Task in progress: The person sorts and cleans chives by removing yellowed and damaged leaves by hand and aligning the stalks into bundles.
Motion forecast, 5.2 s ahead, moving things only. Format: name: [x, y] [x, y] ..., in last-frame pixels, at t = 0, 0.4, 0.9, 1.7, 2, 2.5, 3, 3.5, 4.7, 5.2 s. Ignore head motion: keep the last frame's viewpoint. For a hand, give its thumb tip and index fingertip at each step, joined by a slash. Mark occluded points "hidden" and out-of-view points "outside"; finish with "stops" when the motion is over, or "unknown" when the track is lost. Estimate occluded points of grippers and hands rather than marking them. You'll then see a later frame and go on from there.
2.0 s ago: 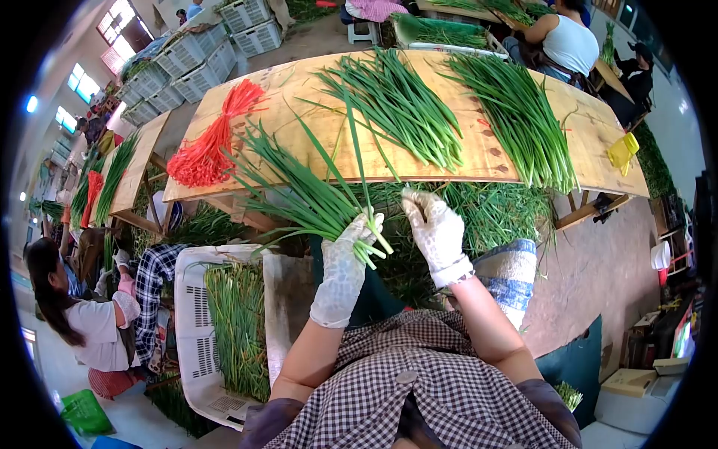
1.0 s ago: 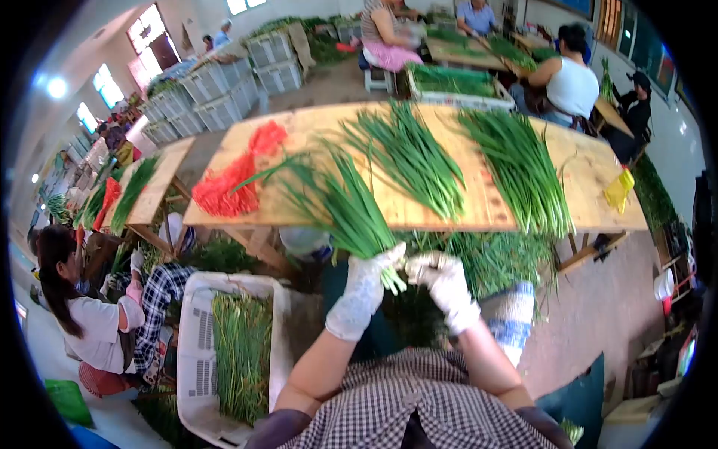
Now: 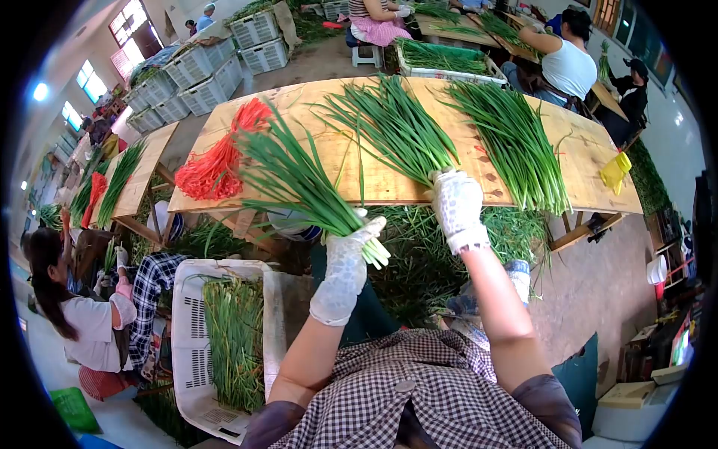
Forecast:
bunch of green chives: [314, 193] [333, 199] [291, 193] [334, 192] [331, 197] [330, 195] [346, 204] [325, 200] [331, 198] [334, 194]
left hand: [377, 222]/[364, 214] [391, 228]/[381, 223] [350, 208]/[344, 191] [374, 219]/[373, 213] [378, 226]/[376, 221] [378, 229]/[375, 209] [390, 230]/[386, 222] [372, 228]/[367, 218] [372, 226]/[374, 215] [368, 230]/[373, 216]
right hand: [430, 186]/[436, 183] [403, 246]/[402, 240] [434, 227]/[444, 230] [428, 195]/[438, 199] [415, 233]/[405, 243] [432, 194]/[444, 191] [407, 255]/[408, 248] [414, 278]/[419, 275] [429, 221]/[420, 214] [452, 200]/[455, 191]

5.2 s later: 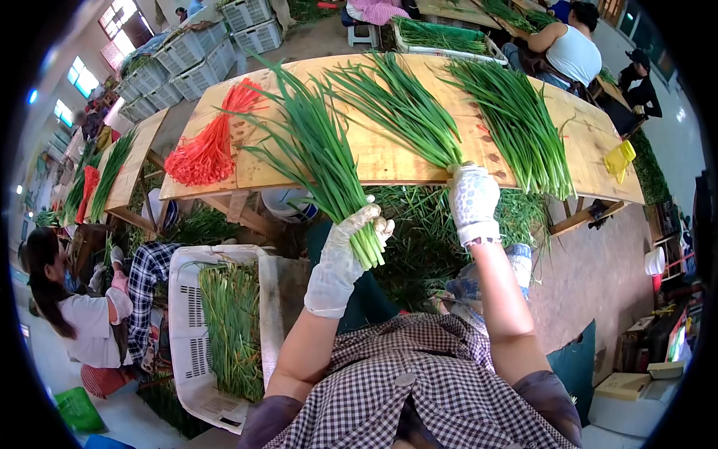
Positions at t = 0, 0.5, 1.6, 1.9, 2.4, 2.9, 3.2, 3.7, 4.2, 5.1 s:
bunch of green chives: [329, 174] [332, 177] [348, 181] [337, 185] [331, 170] [343, 176] [345, 181] [331, 159] [349, 169] [320, 166]
left hand: [365, 212]/[371, 197] [369, 215]/[372, 200] [389, 220]/[387, 212] [391, 221]/[381, 212] [370, 207]/[374, 187] [389, 213]/[384, 203] [395, 219]/[385, 209] [380, 211]/[381, 187] [387, 214]/[391, 205] [387, 216]/[378, 203]
right hand: [454, 180]/[457, 171] [455, 165]/[461, 162] [407, 239]/[398, 241] [408, 233]/[407, 232] [448, 182]/[454, 174] [415, 225]/[408, 228] [403, 230]/[407, 224] [461, 169]/[472, 174] [413, 245]/[419, 246] [422, 260]/[430, 256]

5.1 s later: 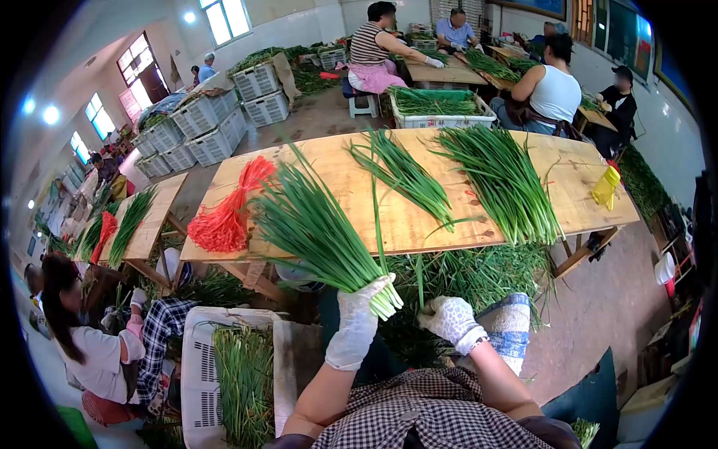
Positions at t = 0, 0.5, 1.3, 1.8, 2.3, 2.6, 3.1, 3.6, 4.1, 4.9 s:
bunch of green chives: [328, 241] [364, 246] [338, 244] [337, 248] [342, 257] [355, 256] [350, 246] [347, 258] [348, 259] [334, 258]
left hand: [385, 281]/[377, 271] [411, 295]/[407, 283] [375, 276]/[378, 269] [372, 282]/[378, 270] [377, 289]/[383, 282] [390, 293]/[394, 279] [385, 283]/[386, 271] [388, 288]/[387, 282] [387, 291]/[385, 288] [377, 287]/[372, 280]
right hand: [419, 317]/[427, 313] [419, 301]/[419, 294] [440, 209]/[449, 210] [446, 229]/[460, 230] [427, 280]/[416, 286] [405, 309]/[409, 305] [448, 210]/[457, 209] [413, 302]/[406, 298] [404, 291]/[402, 293] [426, 340]/[431, 333]

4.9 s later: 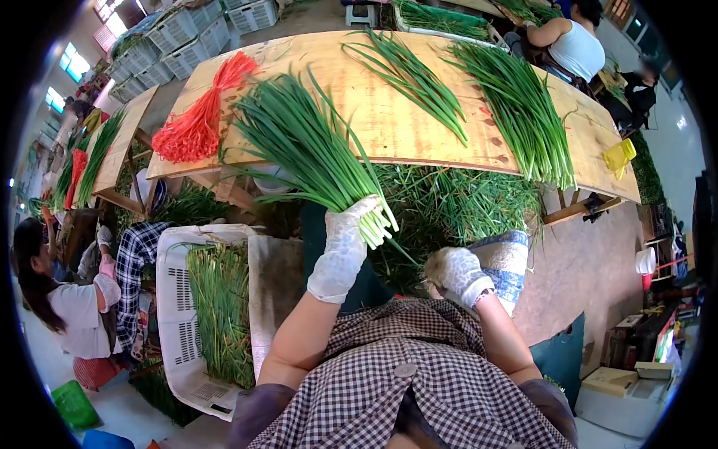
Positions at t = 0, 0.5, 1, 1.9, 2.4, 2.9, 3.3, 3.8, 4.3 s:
bunch of green chives: [323, 162] [333, 167] [341, 165] [332, 144] [336, 154] [342, 158] [341, 156] [336, 151] [329, 146]
loose chive stalks: [420, 85] [420, 85] [420, 85] [420, 85] [420, 85] [420, 85] [420, 85] [405, 111] [401, 125]
left hand: [374, 201]/[368, 191] [381, 211]/[377, 197] [395, 214]/[387, 202] [384, 192]/[382, 178] [386, 195]/[386, 187] [387, 205]/[388, 194] [379, 211]/[382, 188] [381, 198]/[379, 187] [378, 181]/[377, 178]
right hand: [424, 269]/[428, 261] [419, 224]/[409, 217] [405, 224]/[404, 217] [462, 128]/[465, 141] [431, 216]/[420, 225] [425, 217]/[415, 221] [409, 209]/[403, 213] [405, 221]/[415, 217] [414, 190]/[410, 189]

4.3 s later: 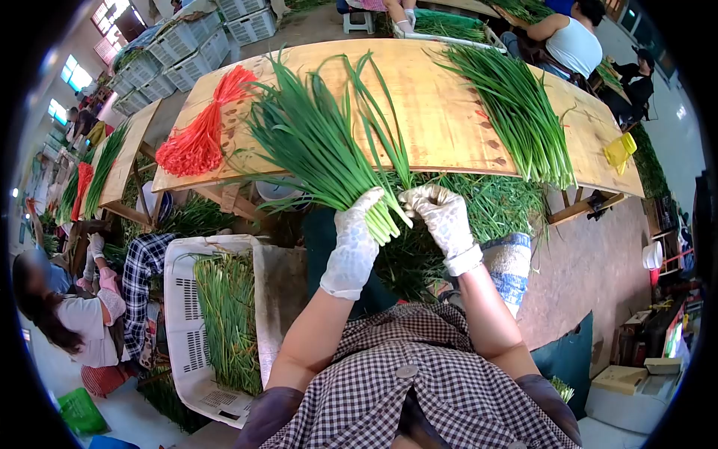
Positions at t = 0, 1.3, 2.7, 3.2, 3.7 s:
bunch of green chives: [325, 157] [325, 163] [345, 166] [340, 166] [437, 50]
left hand: [375, 190]/[374, 186] [374, 202]/[377, 198] [394, 214]/[385, 205] [385, 211]/[382, 205] [398, 129]/[388, 122]
right hand: [410, 197]/[406, 196] [394, 211]/[389, 210] [404, 225]/[401, 221] [433, 274]/[443, 265] [383, 124]/[390, 101]

